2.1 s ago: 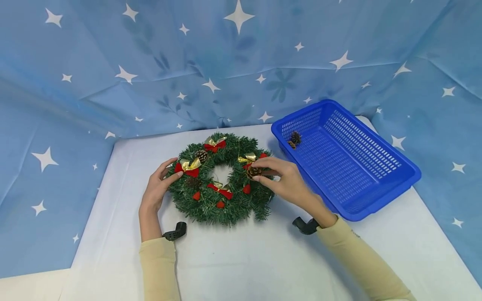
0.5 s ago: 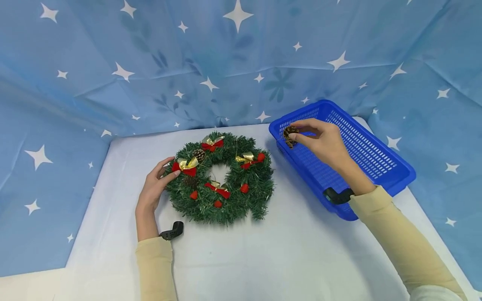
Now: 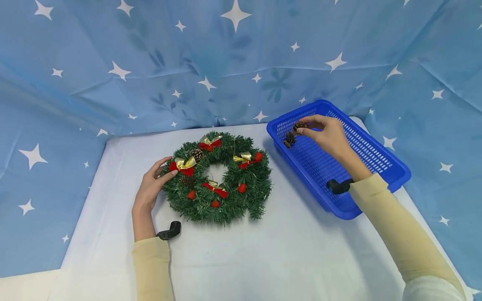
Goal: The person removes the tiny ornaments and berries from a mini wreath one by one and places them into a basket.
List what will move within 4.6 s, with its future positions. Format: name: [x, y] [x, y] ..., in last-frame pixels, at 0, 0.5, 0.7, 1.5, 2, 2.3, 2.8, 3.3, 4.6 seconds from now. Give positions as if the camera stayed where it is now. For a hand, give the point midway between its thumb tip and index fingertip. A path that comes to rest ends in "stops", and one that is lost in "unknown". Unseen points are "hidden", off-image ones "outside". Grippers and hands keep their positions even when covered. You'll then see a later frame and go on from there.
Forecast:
small pine cone: [299, 128] [298, 131] [299, 133] [298, 140] [296, 141] [295, 142] [296, 143] [295, 145] [295, 147]
right hand: [304, 126] [302, 130] [304, 132] [303, 139] [300, 141] [299, 141] [300, 143] [299, 145] [296, 136]

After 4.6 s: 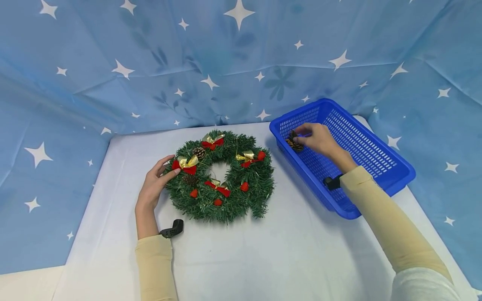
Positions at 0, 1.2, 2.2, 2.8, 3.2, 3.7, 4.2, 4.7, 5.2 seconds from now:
right hand: [299, 135] [288, 128] [264, 140] [243, 152] [230, 160] [213, 167] [200, 174] [190, 179] [188, 180]

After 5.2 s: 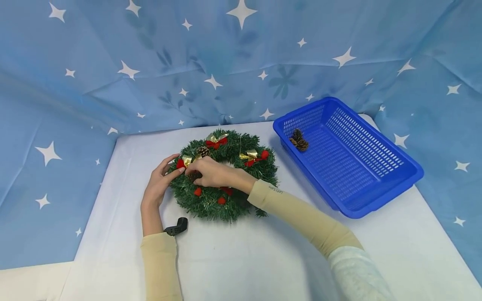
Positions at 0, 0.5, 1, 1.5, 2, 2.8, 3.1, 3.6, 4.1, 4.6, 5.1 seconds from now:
small pine cone: [194, 176] [199, 166] [214, 153] [228, 146] [243, 141] [258, 139] [264, 135] [285, 127] [297, 130] stops
right hand: [192, 179] [195, 170] [210, 158] [223, 150] [239, 140] [258, 133] [266, 130] [286, 121] [299, 125] [299, 128] [298, 129]

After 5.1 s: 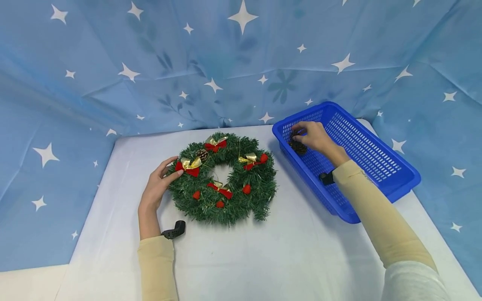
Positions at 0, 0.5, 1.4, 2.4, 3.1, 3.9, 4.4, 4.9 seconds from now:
right hand: [297, 133] [295, 132] [300, 132] [295, 127] [283, 126] [261, 128] [247, 134] [231, 140]

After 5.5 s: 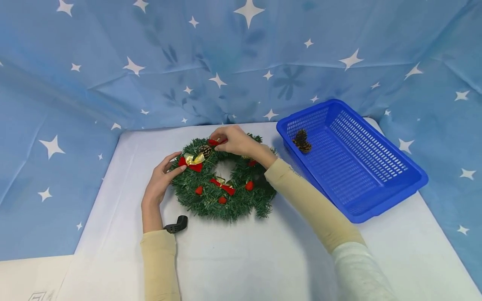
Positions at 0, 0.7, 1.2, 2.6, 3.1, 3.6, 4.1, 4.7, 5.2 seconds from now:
small white-tipped pine cone: [206, 150] [205, 148] [206, 148] [215, 141] [222, 139] [230, 136] [240, 135] [257, 134] [275, 131]
right hand: [216, 145] [205, 150] [204, 151] [214, 141] [221, 139] [230, 136] [241, 135] [259, 133] [278, 130]

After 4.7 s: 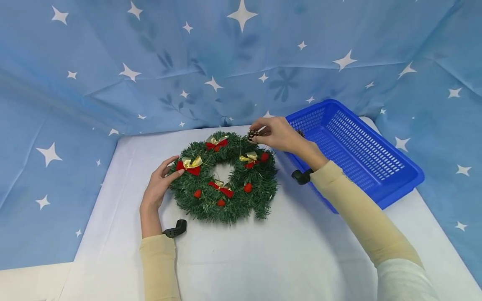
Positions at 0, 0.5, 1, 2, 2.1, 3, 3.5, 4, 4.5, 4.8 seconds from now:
small white-tipped pine cone: [253, 135] [272, 133] [287, 134] [303, 150] [304, 151] [303, 150] [303, 150] [302, 149] hidden hidden
right hand: [255, 135] [275, 132] [289, 132] [309, 150] [308, 151] [302, 153] [301, 151] [302, 149] [301, 147] [294, 148]

